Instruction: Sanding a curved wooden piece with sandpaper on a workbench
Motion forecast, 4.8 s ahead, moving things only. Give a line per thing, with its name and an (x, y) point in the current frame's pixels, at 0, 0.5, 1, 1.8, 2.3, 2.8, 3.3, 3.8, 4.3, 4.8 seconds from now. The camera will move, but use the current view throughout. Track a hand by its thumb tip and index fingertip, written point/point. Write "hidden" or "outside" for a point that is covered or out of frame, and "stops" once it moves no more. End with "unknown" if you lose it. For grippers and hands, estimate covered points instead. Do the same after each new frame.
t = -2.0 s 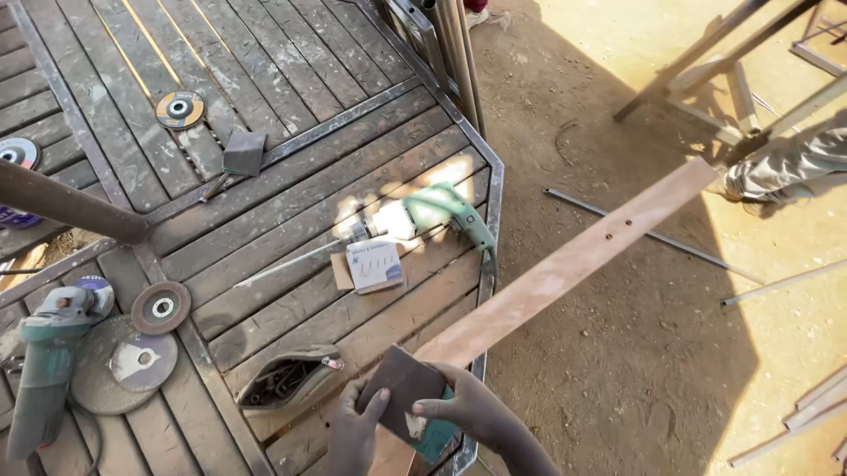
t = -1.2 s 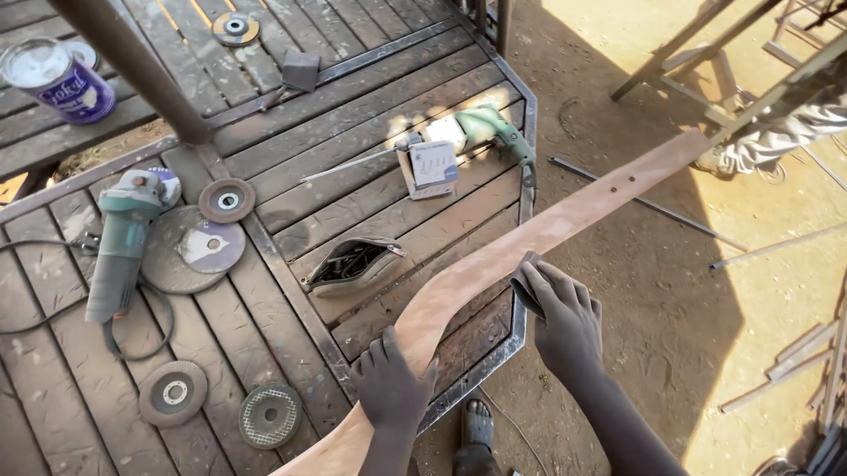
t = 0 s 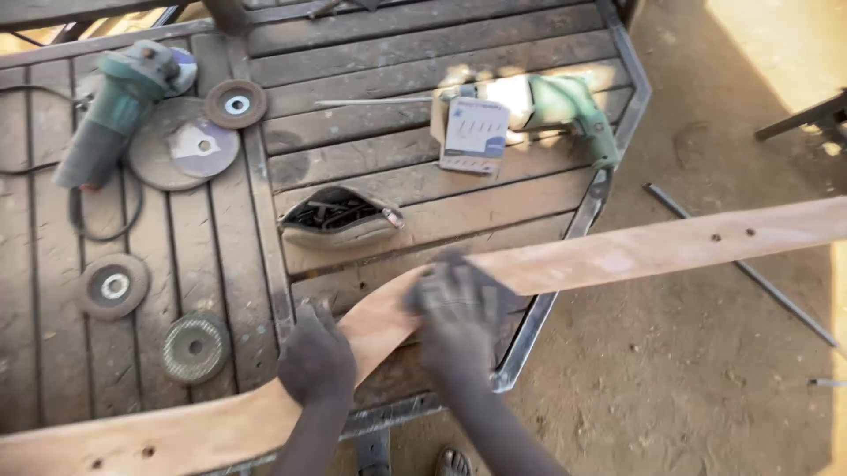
long curved wooden piece: (355, 346) (356, 342) (362, 336) (362, 339) (355, 341) (354, 335) (356, 340) (220, 383) (207, 394) (231, 396)
folded dark sandpaper with green backing: (461, 288) (462, 273) (459, 301) (703, 264) (694, 254) (680, 248) (508, 277) (407, 316) (535, 313) (484, 340)
left hand: (324, 304)/(320, 325) (318, 309)/(313, 322) (328, 301)/(323, 319) (326, 308)/(322, 321) (325, 311)/(321, 320) (327, 309)/(322, 320) (418, 348)/(385, 277) (307, 386)/(274, 320) (383, 266)/(360, 283) (375, 267)/(356, 288)
right hand: (436, 324)/(426, 274) (430, 301)/(413, 268) (415, 331)/(421, 291) (671, 267)/(676, 242) (664, 250)/(669, 228) (658, 260)/(648, 237) (461, 321)/(478, 273) (369, 357)/(379, 294) (499, 324)/(509, 286) (455, 370)/(444, 345)

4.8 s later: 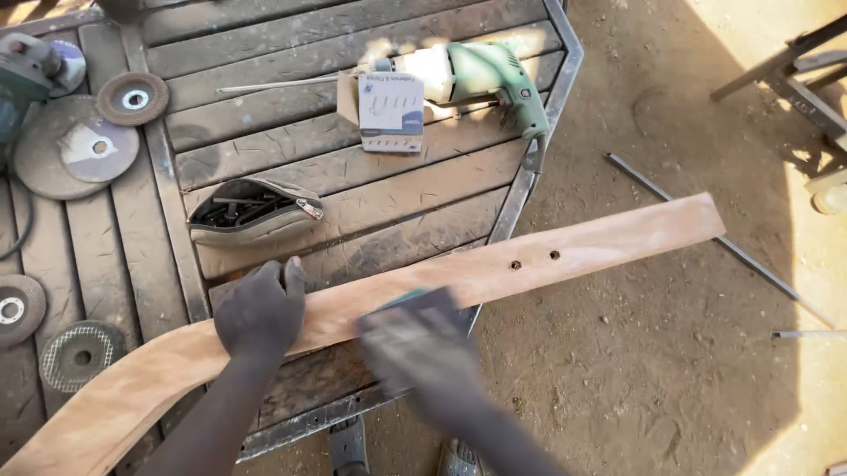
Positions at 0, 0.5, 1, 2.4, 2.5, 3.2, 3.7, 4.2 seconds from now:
long curved wooden piece: (95, 420) (102, 424) (113, 402) (177, 364) (194, 366) (201, 353) (306, 328) (166, 364)
folded dark sandpaper with green backing: (410, 328) (450, 298) (631, 256) (578, 269) (560, 274) (703, 235) (576, 273) (717, 220)
right hand: (382, 363)/(364, 338) (396, 341)/(408, 285) (592, 272)/(582, 228) (556, 300)/(546, 258) (540, 307)/(530, 263) (688, 255)/(687, 213) (569, 305)/(550, 268) (701, 237)/(708, 197)

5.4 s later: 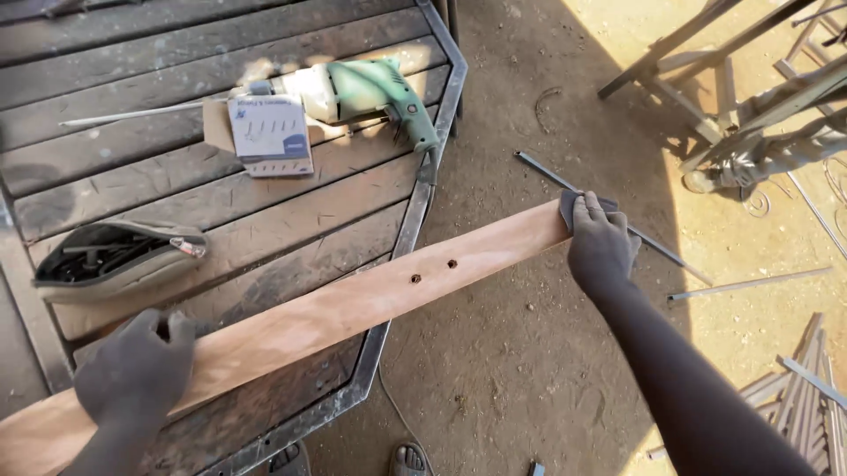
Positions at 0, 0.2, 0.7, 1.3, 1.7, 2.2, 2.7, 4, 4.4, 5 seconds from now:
long curved wooden piece: (26, 447) (52, 422) (63, 418) outside outside outside outside outside outside outside
folded dark sandpaper with green backing: (589, 214) (571, 224) (466, 248) (382, 312) (253, 383) (155, 415) (363, 298) (334, 331) (290, 303) (316, 322)
right hand: (587, 233)/(582, 196) (573, 254)/(558, 214) (476, 289)/(453, 265) (420, 333)/(405, 307) (275, 367)/(285, 354) outside/(169, 373) (394, 331)/(354, 274) (358, 348)/(313, 342) (320, 324)/(283, 305) (310, 365)/(289, 324)

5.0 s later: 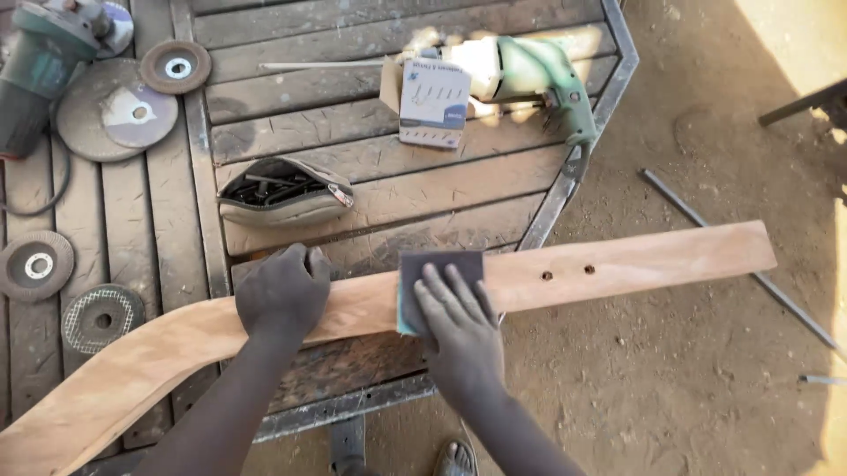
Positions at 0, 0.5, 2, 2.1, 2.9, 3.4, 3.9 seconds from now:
long curved wooden piece: (93, 403) (36, 433) (329, 320) (323, 327) (396, 281) (424, 288) (404, 290)
folded dark sandpaper with green backing: (441, 291) (462, 293) (284, 322) (224, 390) (433, 277) (339, 341) (420, 353)
left hand: (313, 255)/(306, 276) (322, 253)/(304, 260) (174, 449)/(134, 377) (146, 454)/(131, 396) (291, 399)/(263, 353) (24, 390)/(2, 397) (70, 381)/(50, 368)
right hand: (425, 331)/(417, 286) (443, 337)/(442, 285) (288, 364)/(257, 330) (226, 436)/(202, 401) (426, 318)/(406, 280) (334, 389)/(297, 351) (456, 370)/(462, 398)

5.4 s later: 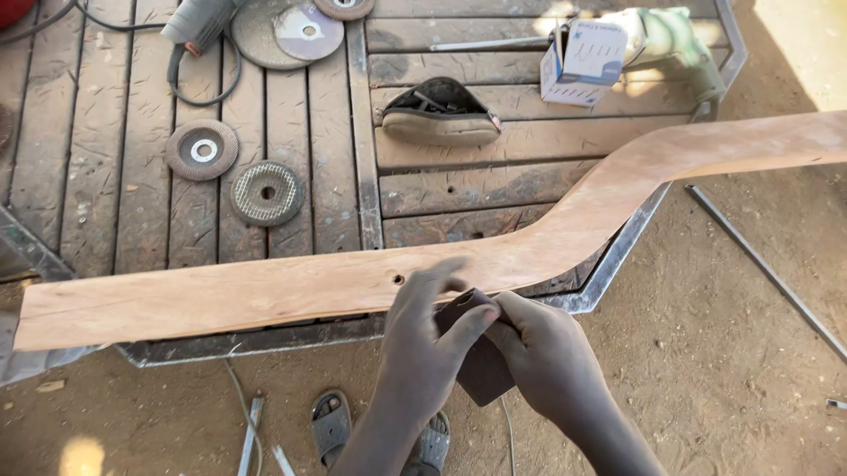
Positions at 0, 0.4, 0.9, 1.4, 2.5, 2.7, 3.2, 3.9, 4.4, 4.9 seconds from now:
long curved wooden piece: (589, 212) (589, 212) (589, 212) (589, 212) (589, 212) (589, 212) (589, 212) (559, 200) (571, 195) (568, 207)
folded dark sandpaper with green backing: (479, 350) (478, 356) (492, 379) (518, 373) (543, 350) (567, 336) (574, 305) (578, 229) (536, 258) (464, 272)
left hand: (492, 311)/(469, 261) (472, 279)/(455, 302) (485, 324)/(475, 333) (499, 322)/(492, 333) (578, 340)/(581, 383) (443, 290)/(505, 297) (383, 319)/(366, 302) (60, 265)/(54, 267) (70, 266)/(69, 278) (70, 267)/(74, 283)
right hand: (478, 318)/(501, 338) (490, 321)/(477, 334) (497, 334)/(514, 354) (522, 363)/(491, 308) (527, 381)/(557, 377) (566, 345)/(578, 344) (563, 315)/(542, 265) (575, 249)/(557, 219) (556, 282)/(499, 258) (453, 321)/(433, 256)

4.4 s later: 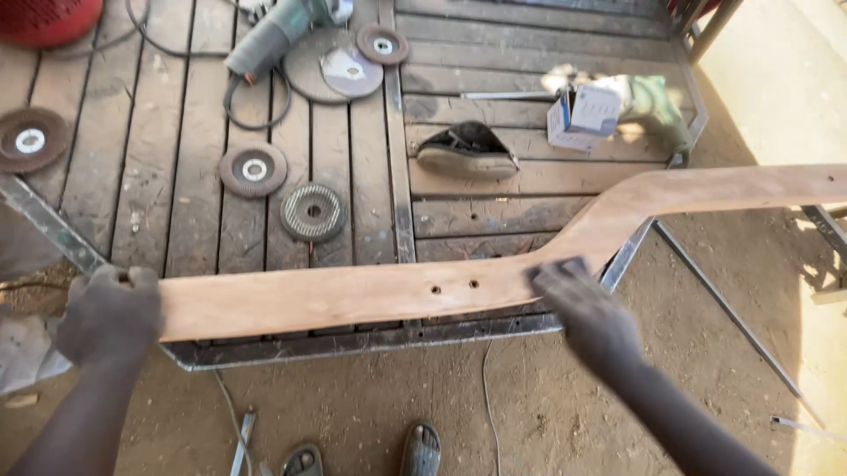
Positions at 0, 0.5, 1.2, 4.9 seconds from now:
long curved wooden piece: (598, 227) (594, 236) (604, 229) (610, 174)
folded dark sandpaper with green backing: (559, 278) (497, 288) (536, 273) outside
small folded grey sandpaper: hidden hidden outside (560, 82)
left hand: (135, 269)/(124, 281) (135, 271)/(128, 287) (134, 274)/(127, 290) (380, 236)/(362, 248)
right hand: (574, 298)/(527, 277) (484, 330)/(470, 273) (517, 305)/(506, 275) (551, 157)/(540, 144)

